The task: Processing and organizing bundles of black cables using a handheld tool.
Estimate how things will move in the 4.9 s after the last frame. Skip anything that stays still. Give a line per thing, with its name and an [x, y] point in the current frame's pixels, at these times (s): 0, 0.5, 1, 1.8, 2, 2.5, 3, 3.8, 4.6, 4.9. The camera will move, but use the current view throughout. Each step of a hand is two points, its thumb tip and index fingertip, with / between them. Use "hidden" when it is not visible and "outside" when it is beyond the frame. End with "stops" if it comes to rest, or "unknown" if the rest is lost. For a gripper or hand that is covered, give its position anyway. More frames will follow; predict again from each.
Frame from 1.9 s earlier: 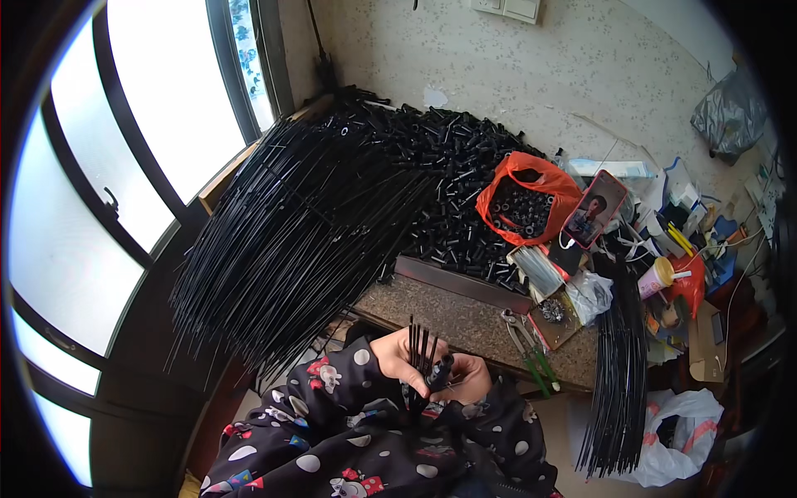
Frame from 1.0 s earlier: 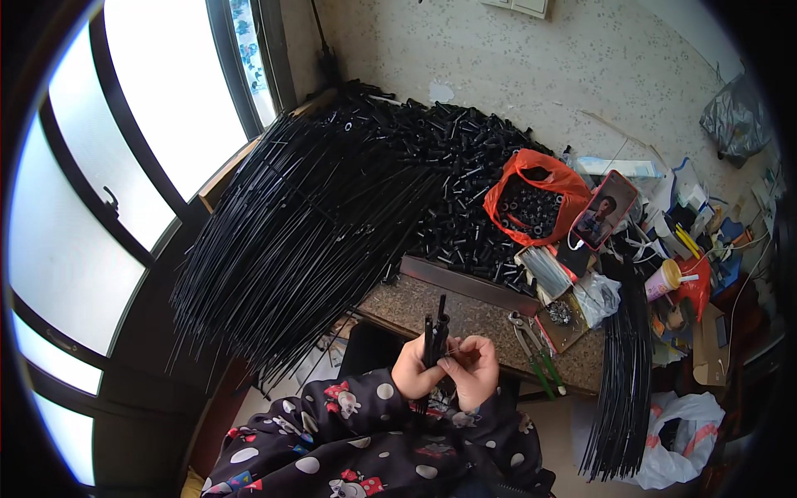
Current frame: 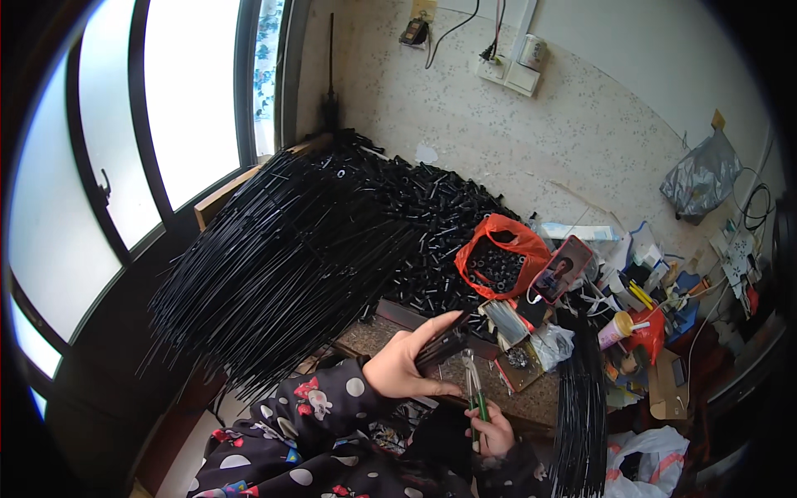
bundle of black rods: [433, 351] [411, 334] [401, 331] [409, 337] [398, 325] [404, 325] [398, 342] [396, 328] [379, 336] [384, 318]
green-handled pincers: [474, 390] [466, 393] [463, 388] [448, 386] [437, 403] [429, 401] [439, 400] [476, 380] [462, 347] [454, 381]
left hand: [457, 389]/[460, 321] [448, 384]/[438, 299] [436, 391]/[431, 316] [432, 409]/[442, 330] [425, 397]/[434, 328] [450, 367]/[440, 337] [446, 369]/[433, 341] [426, 351]/[417, 341] [407, 365]/[402, 346] [402, 340]/[402, 339]
right hand: [467, 426]/[473, 415] [495, 424]/[503, 411] [444, 439]/[442, 425] [450, 404]/[463, 375] [425, 438]/[419, 418] [415, 443]/[408, 436] [422, 422]/[433, 417] [450, 411]/[450, 408] [453, 390]/[463, 376] [470, 407]/[475, 400]

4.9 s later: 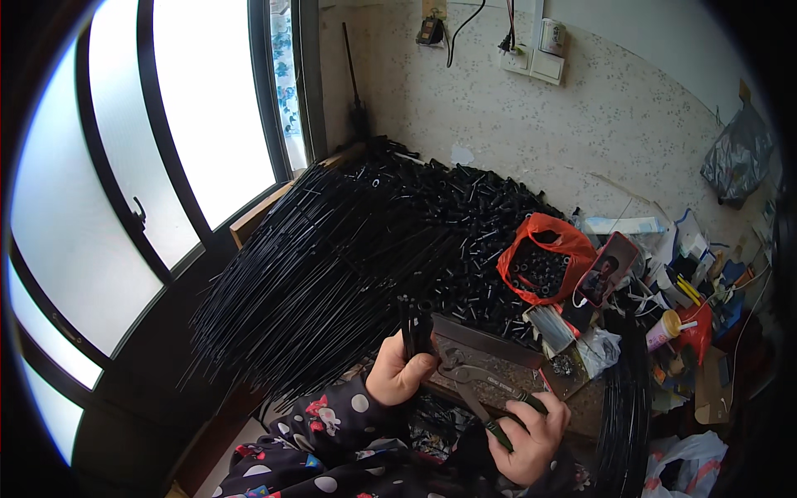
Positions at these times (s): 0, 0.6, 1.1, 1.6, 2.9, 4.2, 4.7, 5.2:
bundle of black rods: [415, 336] [433, 349] [431, 333] [451, 340] [455, 354] [449, 355] [455, 355] [503, 383]
green-handled pincers: [488, 398] [526, 387] [520, 388] [480, 411] [480, 426] [575, 352] [550, 345] [578, 357]
left hand: [431, 360]/[435, 356] [451, 347]/[457, 356] [450, 342]/[456, 347] [483, 358]/[483, 356] [486, 414]/[483, 359] [490, 380]/[481, 350] [491, 380]/[483, 354] [527, 411]/[528, 375]
right hand: [503, 425]/[509, 418] [532, 429]/[538, 419] [546, 419]/[552, 409] [470, 443]/[483, 416] [469, 479]/[450, 462] [565, 371]/[571, 366] [556, 370]/[564, 358] [526, 389]/[532, 384]

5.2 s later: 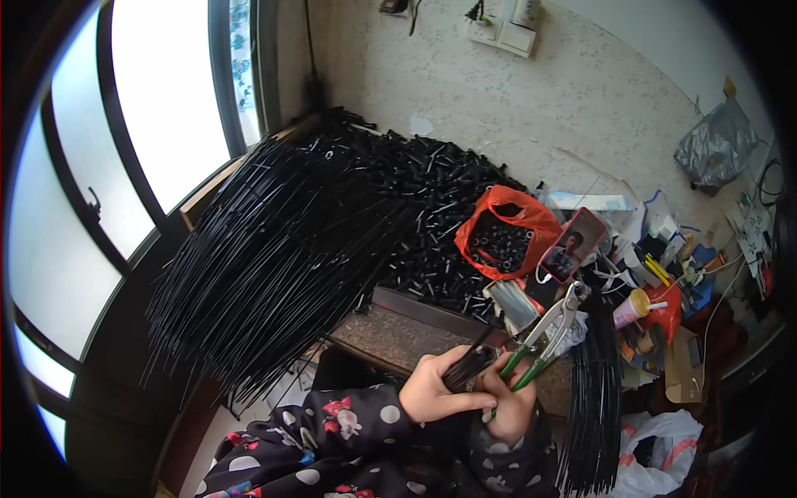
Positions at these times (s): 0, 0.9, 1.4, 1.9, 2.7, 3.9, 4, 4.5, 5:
bundle of black rods: [463, 369] [405, 355] [409, 345] [422, 355] [381, 342] [449, 416] [441, 409] [472, 376] [485, 376]
green-handled pincers: [544, 339] [507, 354] [443, 418] [454, 415] [487, 369] [484, 362] stops
left hand: [491, 398]/[490, 359] [443, 400]/[447, 337] [449, 381]/[437, 351] [454, 383]/[440, 367] [421, 372]/[412, 359] [442, 406]/[436, 394] [470, 400]/[467, 388] [501, 338]/[496, 333] [487, 243]/[488, 240]
right hand: [489, 373]/[495, 367] [478, 398]/[479, 390] [453, 439]/[433, 433] [455, 438]/[457, 414] [483, 395]/[501, 384] [514, 401]/[510, 389] [498, 394]/[498, 384] [519, 361]/[514, 357] [526, 353]/[525, 345]

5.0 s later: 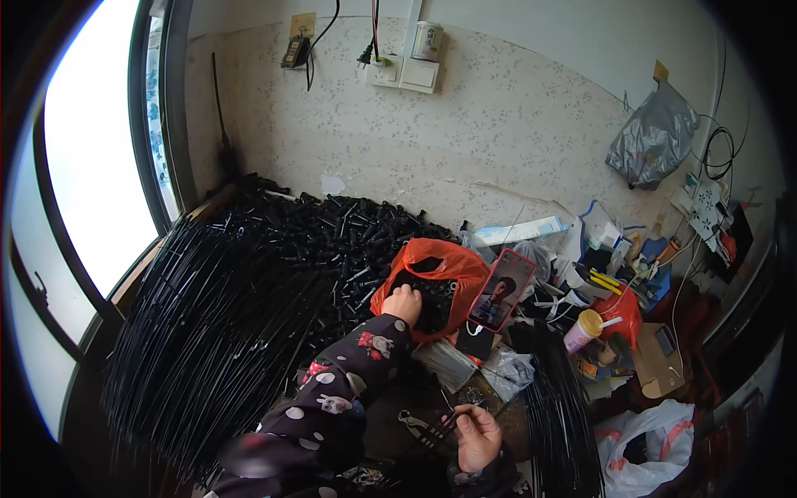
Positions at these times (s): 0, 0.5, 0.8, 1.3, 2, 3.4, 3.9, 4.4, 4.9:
bundle of black rods: [423, 446] [385, 465] outside outside [381, 487] outside [351, 478] [304, 472] [316, 471]
green-handled pincers: [426, 431] [426, 431] [426, 431] [426, 431] [426, 431] [426, 431] [430, 438] [386, 474] [380, 485]
small black plastic ring cap: hidden [395, 421] [363, 471] [379, 467] [400, 461] [362, 464] [345, 455] [330, 453] [313, 450]
left hand: [411, 301]/[413, 298] [383, 414]/[401, 406] [348, 467]/[363, 456] [364, 492]/[374, 487] [384, 469]/[382, 457] [370, 475]/[375, 468] [369, 459]/[369, 456] [291, 429]/[336, 415] [331, 451]/[353, 442]
right hand: [463, 416]/[461, 408] [422, 449]/[418, 441] [384, 476]/[381, 462] [386, 486]/[378, 464] [402, 472]/[406, 451] [376, 479]/[389, 471] [449, 462]/[451, 453] outside outside

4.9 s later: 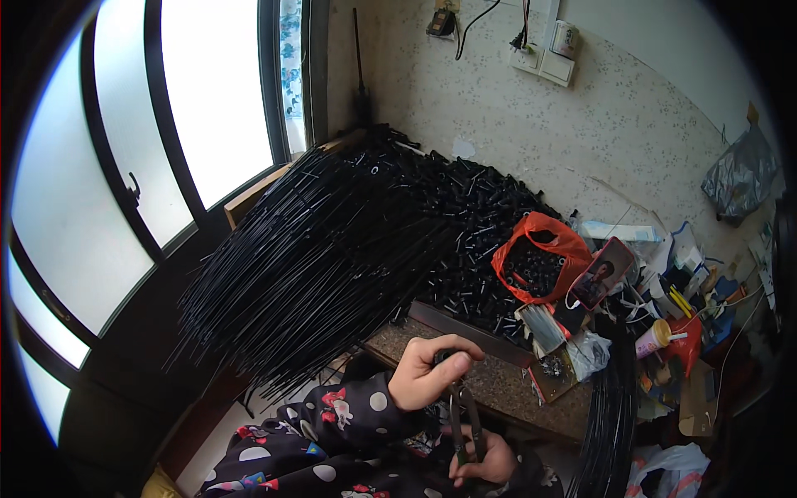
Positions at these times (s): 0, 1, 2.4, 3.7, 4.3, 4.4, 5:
bundle of black rods: [440, 380] [450, 377] [449, 372] [473, 402] [444, 371] [445, 374] [452, 376]
green-handled pincers: [464, 421] [475, 421] [548, 353] [569, 385] [472, 420] [476, 423] [480, 426]
small black plastic ring cap: [445, 357] [454, 363] [451, 363] [477, 393] [445, 357] [445, 363] [452, 367]
left hand: [467, 357]/[481, 356] [487, 412]/[483, 361] [486, 384]/[482, 349] [509, 416]/[502, 358] [472, 385]/[477, 346] [479, 391]/[480, 359] [487, 382]/[479, 367]
right hand: [457, 471]/[448, 454] [466, 449]/[463, 425] [554, 373]/[559, 364] [496, 403]/[512, 393] [472, 445]/[465, 437] [476, 442]/[465, 432] [476, 446]/[480, 424]

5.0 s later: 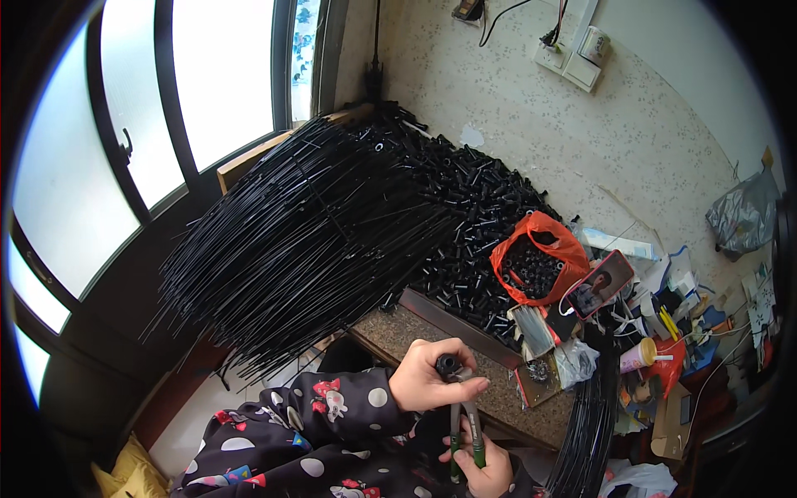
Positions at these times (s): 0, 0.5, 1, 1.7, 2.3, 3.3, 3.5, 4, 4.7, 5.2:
bundle of black rods: [446, 373] [439, 371] [398, 357] [663, 370] [600, 412] hidden hidden hidden hidden hidden
green-handled pincers: [467, 426] [466, 419] [467, 370] [486, 377] stops
small black plastic ring cap: [447, 364] [441, 363] [400, 350] hidden hidden hidden hidden hidden hidden hidden
bundle of black rods: hidden hidden hidden hidden hidden [328, 237] [333, 242] [303, 227] [312, 202] [520, 120]
left hand: [483, 384]/[475, 367] [473, 381]/[474, 358] [425, 364]/[439, 339] outside outside [321, 260]/[312, 252] [323, 261]/[312, 254] [303, 250]/[292, 240] [308, 218]/[289, 221] [501, 167]/[493, 180]
right hand: [461, 445]/[466, 423] [457, 434]/[461, 419] [463, 388]/[487, 378] [642, 419]/[661, 407] [611, 424]/[623, 412] [473, 392]/[473, 376] [481, 394]/[483, 378] [572, 406]/[590, 396] [474, 391]/[474, 381] [492, 395]/[491, 378]

